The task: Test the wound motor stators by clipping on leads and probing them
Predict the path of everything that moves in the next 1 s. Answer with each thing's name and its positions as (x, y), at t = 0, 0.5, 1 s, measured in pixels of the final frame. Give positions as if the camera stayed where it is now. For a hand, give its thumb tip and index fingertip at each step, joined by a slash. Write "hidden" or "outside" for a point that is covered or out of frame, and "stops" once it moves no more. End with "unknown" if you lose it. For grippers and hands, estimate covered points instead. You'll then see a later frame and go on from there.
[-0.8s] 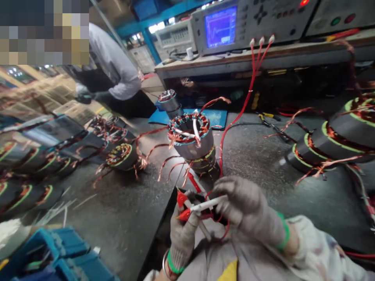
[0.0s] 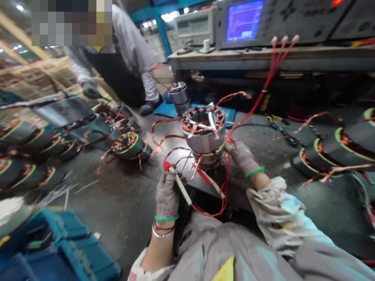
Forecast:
right hand: (225, 144)/(226, 140) (222, 138)/(219, 134) (222, 138)/(220, 134)

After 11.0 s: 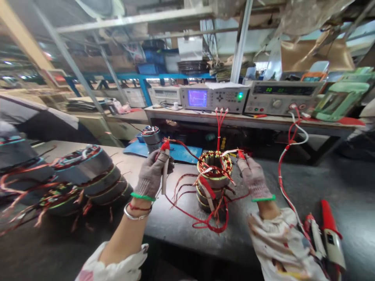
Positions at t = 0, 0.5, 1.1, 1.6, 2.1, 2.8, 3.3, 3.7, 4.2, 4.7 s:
red and white test clip: (165, 162) (167, 160) (166, 160) (163, 199) (163, 194) (163, 195) (163, 196) (161, 196) (161, 194) (167, 239)
red and white test clip: (241, 156) (241, 155) (242, 154) (216, 198) (245, 214) (234, 177) (229, 162) (229, 163) (231, 163) (247, 206)
red and white test clip: (208, 193) (208, 193) (208, 193) (203, 196) (241, 234) (230, 219) (225, 212) stops
left hand: (170, 150)/(168, 153) (171, 150)/(170, 154) (171, 150)/(169, 155) (169, 203)/(167, 195) (170, 190)/(165, 188) (168, 190)/(163, 189) (169, 188)/(162, 188) (169, 188)/(164, 188) (169, 190)/(165, 190) (177, 222)/(174, 225)
right hand: (238, 156)/(235, 156) (238, 156)/(235, 158) (237, 161)/(238, 160) (203, 199)/(205, 191) (248, 222)/(243, 226) unknown

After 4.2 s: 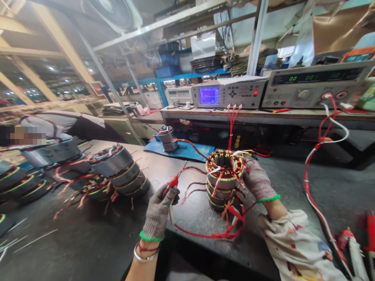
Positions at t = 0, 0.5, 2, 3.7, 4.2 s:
red and white test clip: (171, 192) (175, 235) (190, 211) (186, 203) (187, 200)
red and white test clip: (244, 164) (261, 213) (245, 228) hidden (247, 184)
red and white test clip: (234, 215) (234, 215) (248, 237) (231, 232) (231, 232)
left hand: (178, 188)/(175, 188) (186, 220)/(183, 223) (190, 199)/(189, 197) (185, 189)/(185, 189) (186, 192)/(185, 191)
right hand: (242, 168)/(242, 161) (244, 210)/(248, 200) (242, 238)/(243, 233) unknown

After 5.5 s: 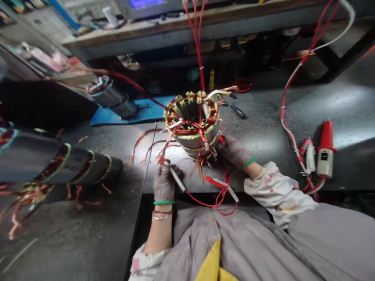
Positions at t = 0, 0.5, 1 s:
right hand: (218, 145)/(218, 142) (215, 137)/(212, 136) (214, 138)/(211, 136)

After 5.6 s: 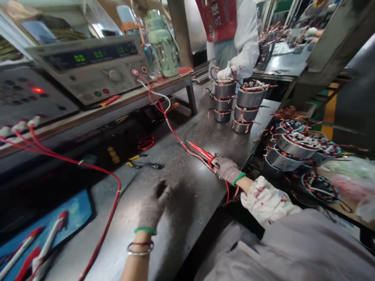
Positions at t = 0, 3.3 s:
right hand: (215, 168)/(215, 155) (181, 155)/(186, 154)

